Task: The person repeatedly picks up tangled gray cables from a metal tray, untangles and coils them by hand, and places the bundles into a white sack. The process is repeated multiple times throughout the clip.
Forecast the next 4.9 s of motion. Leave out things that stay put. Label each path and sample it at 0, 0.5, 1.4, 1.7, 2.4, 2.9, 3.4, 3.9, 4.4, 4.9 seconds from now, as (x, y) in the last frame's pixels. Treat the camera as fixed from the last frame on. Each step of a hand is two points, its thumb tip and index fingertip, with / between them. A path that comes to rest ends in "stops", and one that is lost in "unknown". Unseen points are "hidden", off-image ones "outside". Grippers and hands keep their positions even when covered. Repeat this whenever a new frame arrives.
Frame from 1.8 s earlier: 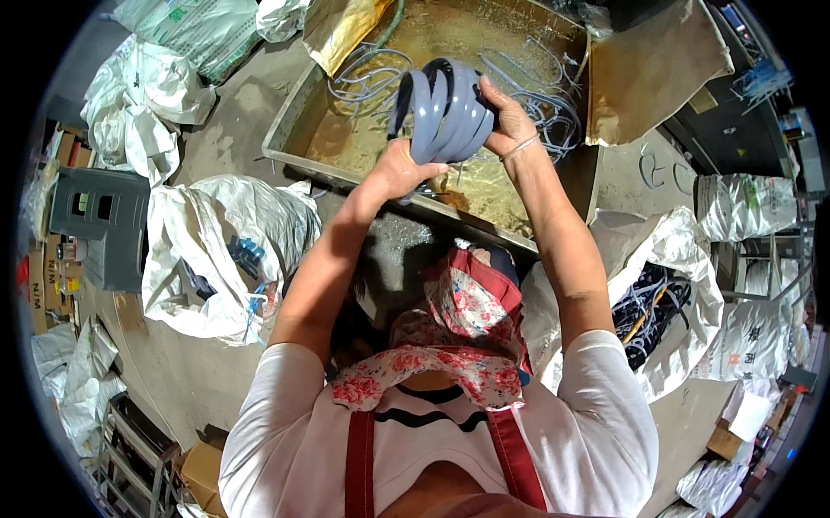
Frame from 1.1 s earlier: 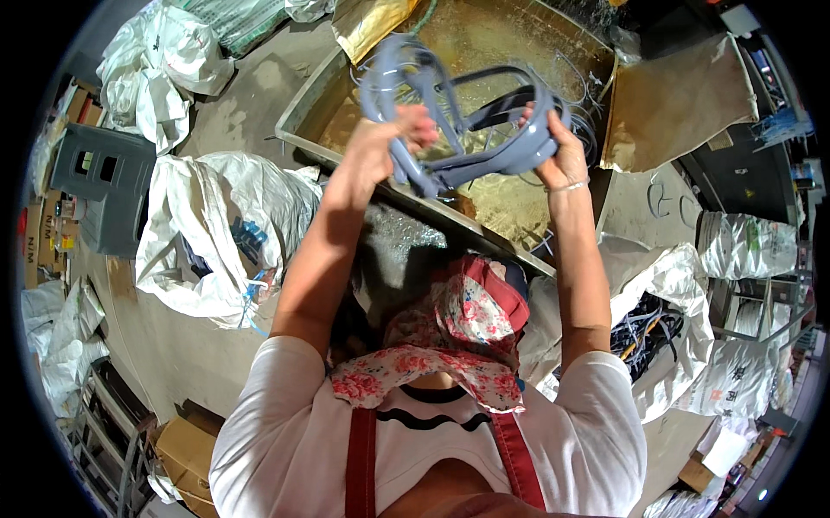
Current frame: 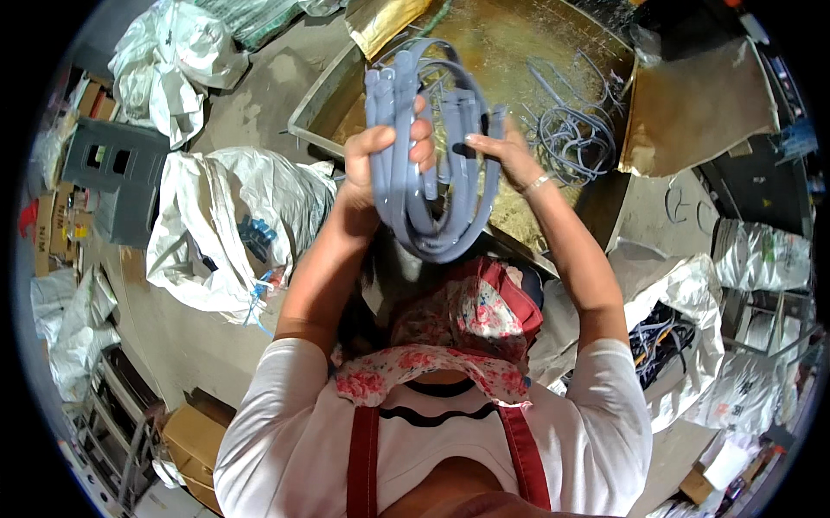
bundle of gray cables: (428, 162) (361, 187) (213, 237) (227, 229) (239, 229) (212, 243) stops
bundle of gray cables: hidden hidden hidden hidden hidden hidden (573, 151) (568, 144) (447, 156) (411, 140)
white woven sack: (236, 231) (236, 231) (246, 239) (227, 259) (198, 257) (195, 257) (215, 255) stops
left hand: (384, 126)/(419, 106) (264, 240)/(328, 166) (178, 291)/(183, 276) (145, 305)/(134, 274) (95, 304)/(97, 295) (84, 313)/(82, 310) (454, 176)/(456, 143) (469, 164)/(467, 152) (429, 124)/(435, 130) (397, 110)/(403, 122)
right hand: (471, 140)/(493, 110) (400, 163)/(392, 147) (196, 205)/(198, 180) (202, 200)/(197, 176) (212, 218)/(214, 185) (196, 227)/(185, 205) (580, 183)/(580, 186) (584, 158)/(594, 166) (528, 124)/(535, 111) (559, 122)/(563, 133)

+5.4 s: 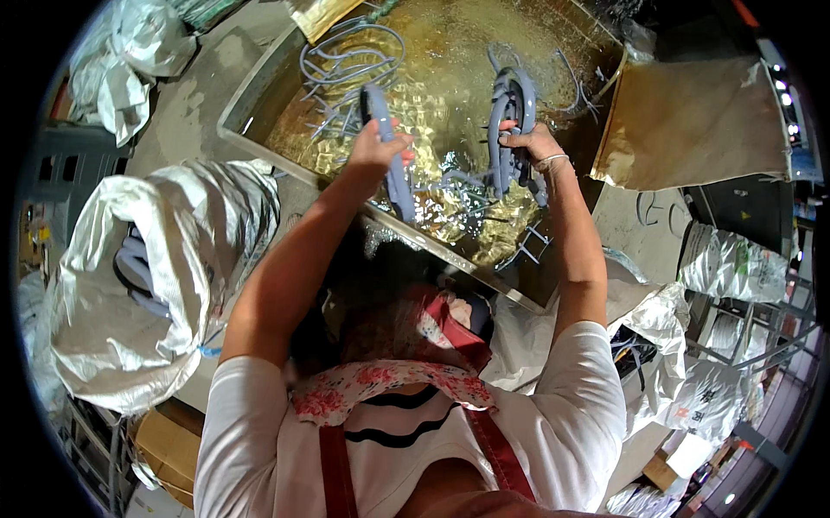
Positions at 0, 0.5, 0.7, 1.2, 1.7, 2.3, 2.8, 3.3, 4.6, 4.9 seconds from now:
bundle of gray cables: (386, 153) (411, 143) (399, 138) (387, 120) (325, 116) (416, 122) (396, 115) (391, 105) (380, 101) (368, 104)
left hand: (403, 133)/(388, 120) (421, 108)/(422, 114) (403, 103)/(404, 105) (339, 91)/(360, 90) (299, 65)/(317, 59) (421, 123)/(426, 121) (357, 79)/(364, 91) (324, 74)/(338, 84) (290, 65)/(311, 72) (277, 68)/(303, 77)
right hand: (503, 141)/(501, 131) (406, 139)/(406, 120) (434, 112)/(431, 94) (471, 140)/(441, 155) (533, 171)/(532, 168) (474, 80)/(461, 58) (464, 136)/(469, 136) (388, 178)/(400, 137) (661, 368)/(683, 360) (643, 313)/(652, 303)

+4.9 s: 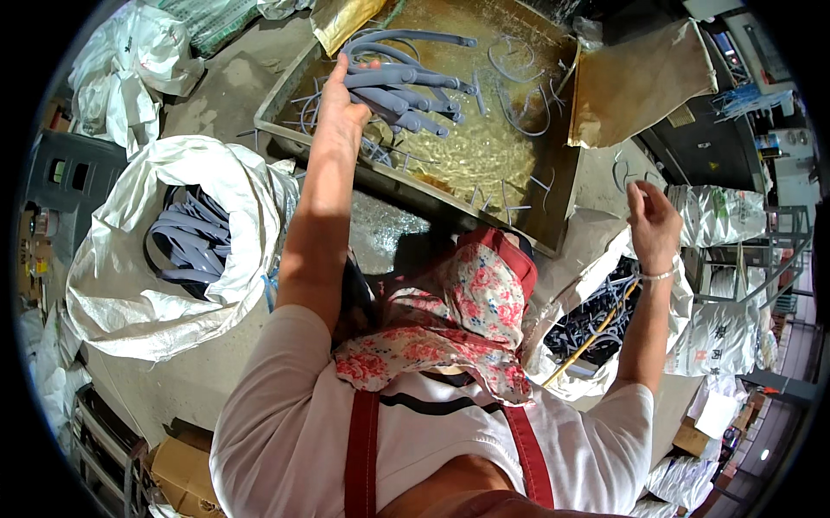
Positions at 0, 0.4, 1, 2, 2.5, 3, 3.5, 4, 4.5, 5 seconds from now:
bundle of gray cables: (405, 85) (413, 94) (443, 106) (423, 118) (445, 115) (445, 113) (453, 107) (465, 115) (470, 112) (462, 115)
left hand: (339, 55)/(356, 64) (437, 92)/(433, 95) (461, 128)/(463, 111) (460, 148)/(450, 147) (468, 143)/(462, 138) (471, 146)/(460, 139) (467, 140)/(462, 138) (464, 156)/(461, 149) stops
right hand: (632, 187)/(636, 186) (498, 46)/(486, 72) (470, 65)/(458, 68) (471, 91)/(472, 92) (517, 96)/(516, 106) (468, 108)/(478, 115) (529, 88)/(517, 96) (507, 78)/(492, 84) (474, 117)/(479, 98) (475, 99)/(471, 99)

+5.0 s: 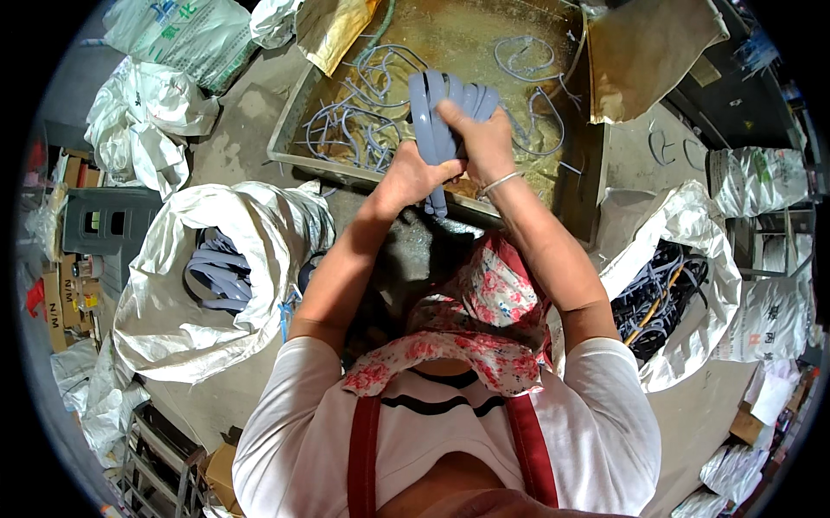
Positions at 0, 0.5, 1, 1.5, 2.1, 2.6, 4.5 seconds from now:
bundle of gray cables: (447, 119) (410, 110) (422, 114) (438, 117) (467, 123) (471, 118) (256, 87)
left hand: (460, 165)/(455, 158) (430, 135)/(425, 138) (447, 121)/(442, 126) (467, 143)/(463, 141) (478, 146)/(473, 146) (475, 145)/(476, 133) (206, 145)/(188, 141)
right hand: (453, 100)/(455, 100) (551, 169)/(546, 169) (492, 99)/(475, 108) (460, 93)/(468, 99) (490, 88)/(488, 91) (507, 95)/(489, 103) (329, 82)/(331, 40)

